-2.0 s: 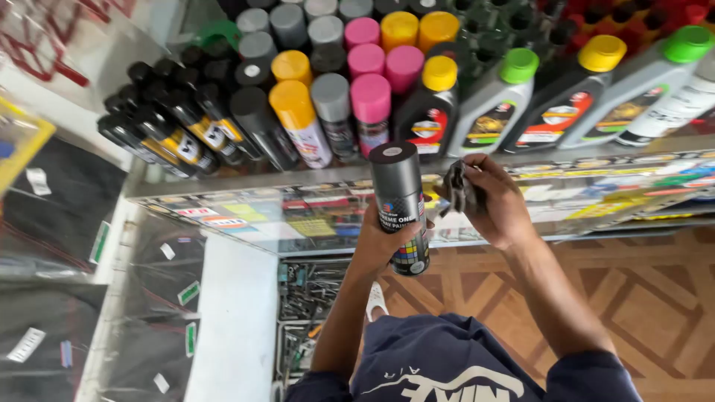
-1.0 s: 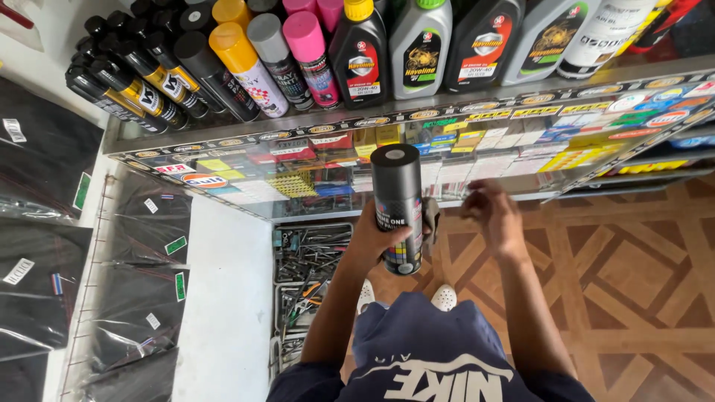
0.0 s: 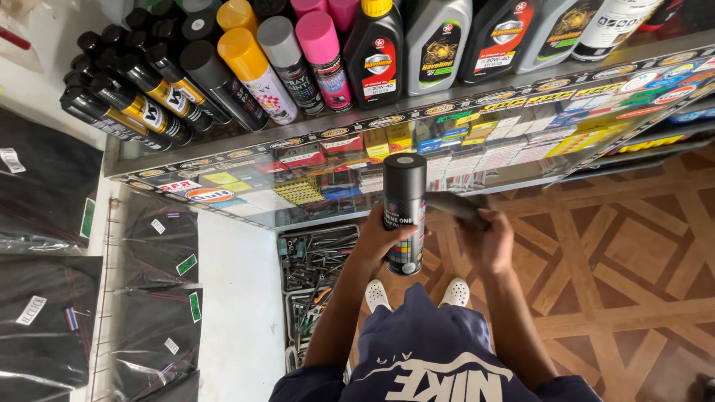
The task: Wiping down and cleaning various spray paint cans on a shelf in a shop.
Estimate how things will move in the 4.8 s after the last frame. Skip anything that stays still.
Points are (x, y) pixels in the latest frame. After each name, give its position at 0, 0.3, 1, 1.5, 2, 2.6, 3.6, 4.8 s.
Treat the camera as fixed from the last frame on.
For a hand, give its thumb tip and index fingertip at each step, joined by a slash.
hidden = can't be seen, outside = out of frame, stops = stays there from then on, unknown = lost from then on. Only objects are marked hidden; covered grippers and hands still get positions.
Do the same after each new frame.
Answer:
black spray can with colour-chart label: (404, 214) (402, 191) (426, 178) (454, 183) (498, 184) (574, 204) (572, 194) (541, 204)
dark grey wiping cloth: (456, 208) (449, 204) (444, 222) (477, 212) (511, 222) (579, 233) (566, 230) (548, 224)
left hand: (430, 234)/(419, 213) (418, 187)/(407, 186) (442, 165)/(416, 169) (465, 187)/(447, 172) (498, 185)/(494, 165) (581, 214)/(560, 170) (576, 208)/(569, 173) (534, 204)/(533, 184)
right hand: (484, 213)/(480, 207) (432, 254)/(437, 257) (443, 267)/(443, 254) (456, 233)/(503, 213) (495, 252)/(524, 204) (576, 239)/(626, 191) (563, 241)/(622, 192) (537, 230)/(589, 182)

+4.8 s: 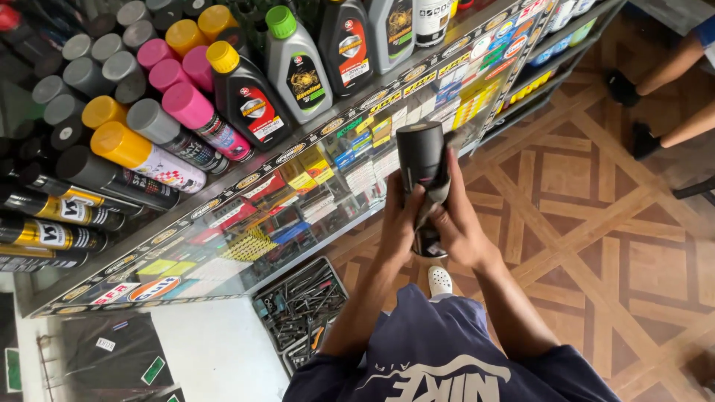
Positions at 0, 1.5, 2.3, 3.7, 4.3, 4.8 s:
black spray can with colour-chart label: (425, 184) (397, 189) (389, 194) (347, 204) (347, 206) (393, 222)
dark grey wiping cloth: (435, 199) (411, 212) (408, 225) (407, 249) (421, 211) (361, 184)
left hand: (419, 187)/(415, 169) (387, 190)/(399, 177) (403, 199)/(388, 178) (374, 213)/(347, 190) (384, 202)/(354, 181) (419, 236)/(388, 199)
right hand: (430, 208)/(447, 153) (407, 235)/(412, 183) (409, 233)/(407, 183) (427, 265)/(397, 246) (435, 217)/(421, 199) (405, 187)/(369, 171)

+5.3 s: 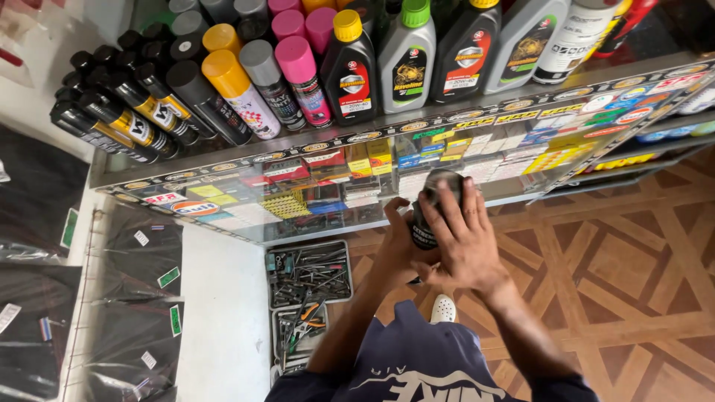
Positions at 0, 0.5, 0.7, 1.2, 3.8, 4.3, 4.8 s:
black spray can with colour-chart label: (428, 229) (429, 230) (432, 224) (373, 197) outside outside outside
dark grey wiping cloth: (442, 188) (458, 198) (462, 190) (405, 205) hidden hidden outside
left hand: (448, 250)/(411, 204) (447, 257)/(410, 211) (447, 251)/(412, 209) (393, 206)/(358, 185) outside outside outside
right hand: (406, 261)/(420, 194) (441, 222)/(456, 189) (449, 213)/(461, 182) (409, 243)/(403, 200) outside unknown

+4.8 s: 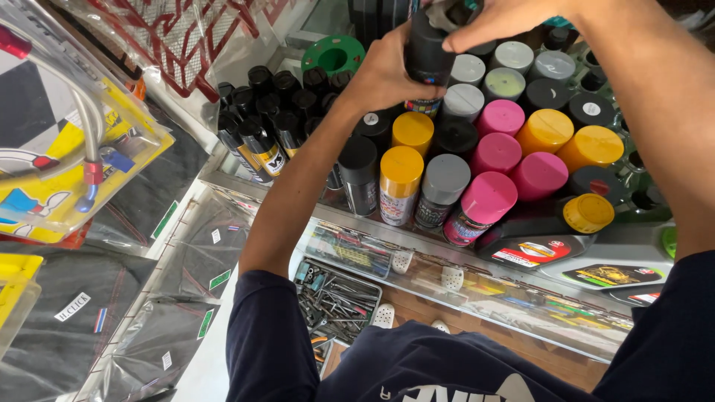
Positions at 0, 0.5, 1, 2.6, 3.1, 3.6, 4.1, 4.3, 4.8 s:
black spray can with colour-chart label: (428, 65) (427, 94) (425, 102) (436, 107) stops
dark grey wiping cloth: (449, 13) (438, 61) (429, 87) hidden (601, 70) outside outside outside outside
black spray can with grey cap: hidden hidden hidden (450, 9) (453, 56) (475, 293) outside outside outside
left hand: (439, 94)/(435, 34) (420, 104)/(416, 49) (414, 105)/(402, 53) (469, 39)/outside (496, 87)/(468, 14) (499, 355)/(515, 285) outside outside outside/(575, 387)
right hand: (456, 50)/(448, 30) (448, 95)/(429, 57) (443, 116)/(417, 85) unknown

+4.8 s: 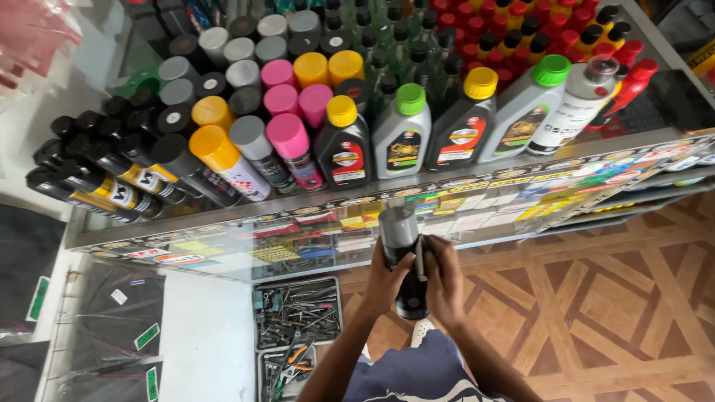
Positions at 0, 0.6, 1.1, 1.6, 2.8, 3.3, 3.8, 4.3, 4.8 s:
dark grey wiping cloth: (422, 257) (361, 257) (328, 284) (347, 285) (379, 282) (392, 290) (392, 279) (378, 270) (386, 259)
black spray can with grey cap: (404, 262) (328, 269) (316, 285) (337, 254) (370, 266) stops
left hand: (414, 255)/(397, 231) (329, 255)/(322, 233) (318, 277)/(328, 260) (326, 254)/(333, 233) (349, 249)/(357, 229) (340, 256)/(352, 231) (381, 271)/(367, 235) (367, 264)/(364, 238) (362, 263)/(360, 242)
right hand: (428, 255)/(420, 241) (358, 290)/(365, 277) (315, 307)/(328, 268) (346, 319)/(339, 288) (378, 317)/(373, 261) (369, 316)/(392, 272) (380, 318)/(390, 250) (377, 322)/(369, 255) (374, 312)/(373, 245)

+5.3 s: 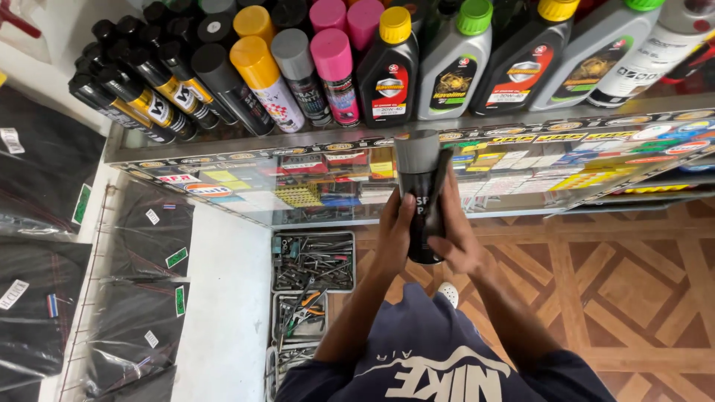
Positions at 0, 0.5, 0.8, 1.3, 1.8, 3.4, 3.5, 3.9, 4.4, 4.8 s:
dark grey wiping cloth: (437, 195) (435, 200) (420, 237) (419, 221) (423, 197) (418, 239) (411, 247) (440, 195) (422, 162) (426, 206)
black spray can with grey cap: (421, 198) (418, 194) (396, 189) (407, 186) (407, 194) (377, 193) (374, 188) (417, 203) (418, 216) (416, 239)
left hand: (406, 199)/(409, 178) (410, 199)/(405, 177) (403, 193)/(385, 173) (401, 195)/(394, 176) (411, 199)/(404, 181) (405, 198)/(366, 170) (402, 198)/(363, 171) (430, 227)/(398, 180) (439, 243)/(396, 196) (438, 263)/(419, 218)
right hand: (420, 244)/(431, 174) (427, 247)/(431, 176) (409, 270)/(411, 205) (410, 258)/(411, 193) (417, 232)/(422, 171) (424, 243)/(428, 235) (439, 247)/(418, 219) (433, 243)/(441, 173) (441, 207)/(450, 156) (433, 240)/(416, 200)

